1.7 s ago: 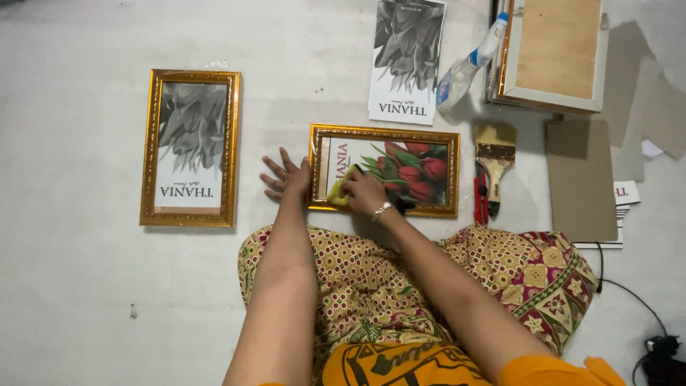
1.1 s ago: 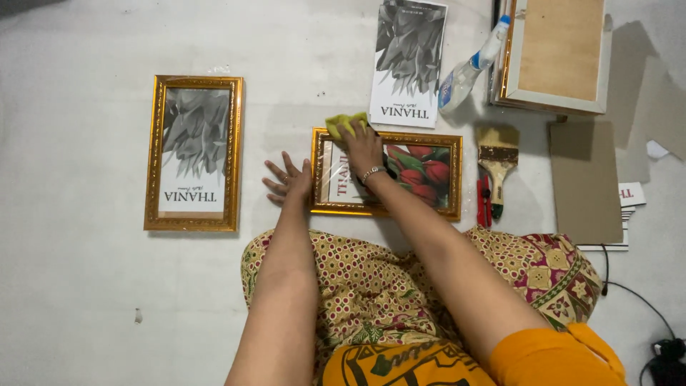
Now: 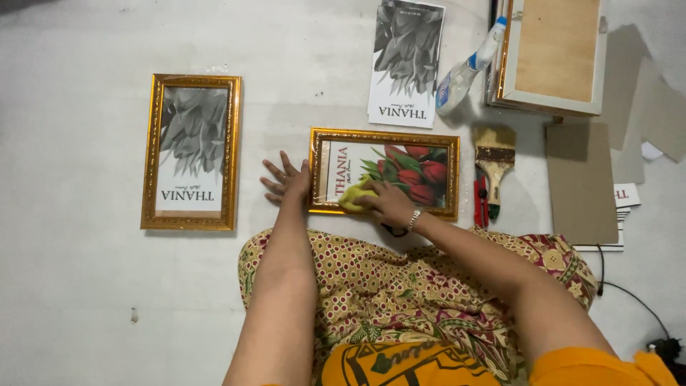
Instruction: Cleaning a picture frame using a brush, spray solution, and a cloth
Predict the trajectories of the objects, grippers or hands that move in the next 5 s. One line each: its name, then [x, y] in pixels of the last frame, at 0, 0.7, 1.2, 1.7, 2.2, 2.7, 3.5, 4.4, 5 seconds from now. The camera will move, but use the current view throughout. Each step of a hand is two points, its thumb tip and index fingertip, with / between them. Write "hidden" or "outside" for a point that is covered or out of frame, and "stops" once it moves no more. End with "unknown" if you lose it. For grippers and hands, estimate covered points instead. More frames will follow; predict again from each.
yellow and black cleaning cloth: [358, 196] [394, 175] [418, 141] [417, 199] [429, 139] [422, 189] [406, 180] [372, 157] [332, 196]
right hand: [368, 210]/[356, 201] [401, 189]/[389, 180] [421, 151]/[417, 143] [428, 211]/[417, 196] [436, 153]/[432, 140] [432, 196]/[425, 183] [415, 191]/[409, 179] [376, 163]/[373, 158] [345, 209]/[332, 202]

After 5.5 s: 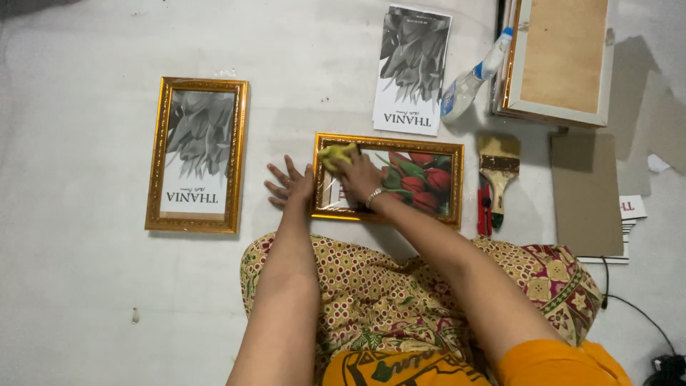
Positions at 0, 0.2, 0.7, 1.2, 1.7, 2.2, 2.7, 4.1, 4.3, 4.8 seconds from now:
yellow and black cleaning cloth: [338, 158] [325, 203] [342, 130] [333, 201] [375, 154] [400, 153] [409, 202] [426, 159] [395, 199] [399, 138]
right hand: [341, 172]/[332, 161] [336, 218]/[323, 210] [340, 141]/[336, 125] [341, 212]/[329, 209] [377, 167]/[365, 155] [402, 161]/[394, 152] [417, 216]/[400, 203] [421, 171]/[417, 147] [404, 215]/[388, 202] [394, 149]/[394, 129]

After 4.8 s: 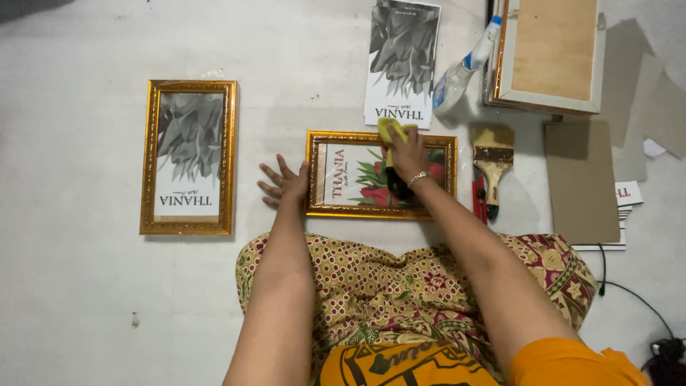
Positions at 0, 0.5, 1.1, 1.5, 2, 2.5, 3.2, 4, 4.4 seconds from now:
yellow and black cleaning cloth: [393, 135] [342, 189] [319, 190] [321, 154] [329, 188] [364, 195] [337, 195] [420, 188] [333, 176]
right hand: [389, 146]/[388, 127] [347, 198]/[336, 188] [324, 205]/[311, 191] [323, 167]/[314, 158] [336, 203]/[323, 190] [375, 158]/[369, 152] [322, 218]/[311, 200] [408, 196]/[397, 187] [321, 186]/[313, 172]

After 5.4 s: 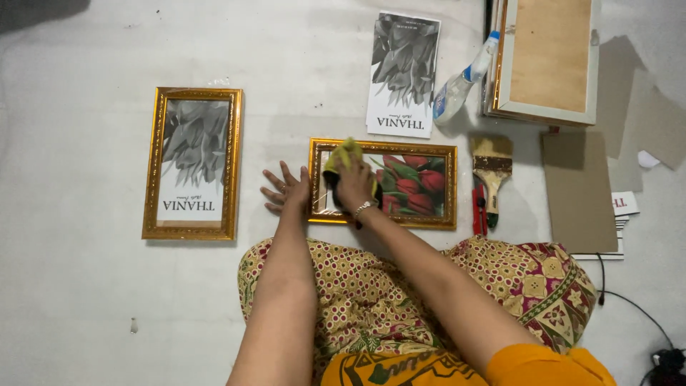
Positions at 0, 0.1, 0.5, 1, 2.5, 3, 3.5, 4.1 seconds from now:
yellow and black cleaning cloth: [347, 166] [325, 167] [353, 157] [438, 169] [328, 194] [440, 209] [333, 204] [438, 211]
right hand: [342, 176]/[335, 160] [322, 181]/[311, 161] [351, 164]/[340, 149] [427, 171]/[436, 153] [324, 209]/[311, 190] [444, 212]/[429, 206] [331, 213]/[321, 203] [442, 219]/[426, 205]

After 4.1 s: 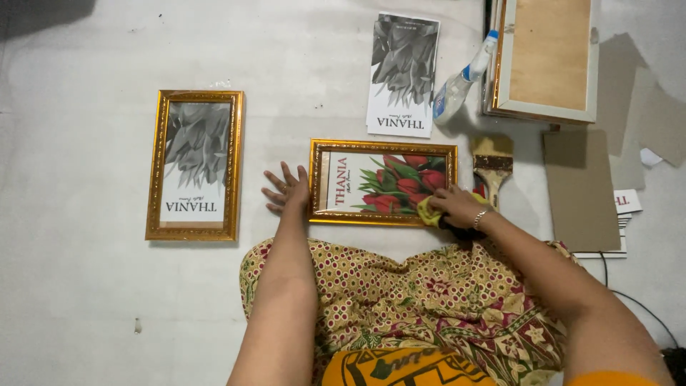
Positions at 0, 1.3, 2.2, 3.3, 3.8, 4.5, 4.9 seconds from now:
yellow and black cleaning cloth: [443, 209] [379, 169] [335, 205] [335, 202] [332, 161] [413, 167] [325, 191]
right hand: [446, 217]/[431, 203] [374, 179]/[366, 160] [330, 226]/[313, 205] [323, 208]/[315, 200] [321, 174]/[311, 153] [401, 174]/[411, 152] [325, 189]/[329, 163]

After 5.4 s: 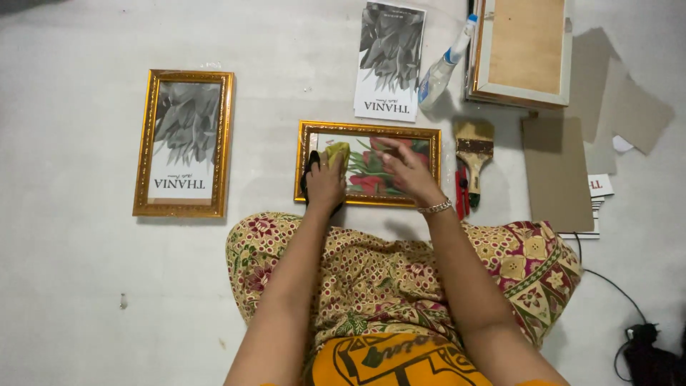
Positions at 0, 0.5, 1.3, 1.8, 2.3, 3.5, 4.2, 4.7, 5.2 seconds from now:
yellow and black cleaning cloth: [330, 166] [319, 168] [341, 186] [372, 182] [345, 157] [355, 147] [360, 152] [409, 171] [303, 153]
left hand: [343, 178]/[339, 154] [328, 179]/[321, 163] [352, 197]/[353, 177] [375, 181]/[379, 171] [348, 160]/[352, 147] [359, 150]/[365, 137] [371, 158]/[366, 140] [411, 176]/[423, 165] [311, 157]/[299, 138]
right hand: [383, 159]/[378, 139] [430, 184]/[429, 176] [430, 166]/[429, 160] [429, 169]/[433, 162] [429, 169]/[429, 162] [426, 170]/[435, 157] [419, 176]/[424, 150] [444, 171]/[452, 150] [434, 171]/[445, 156]

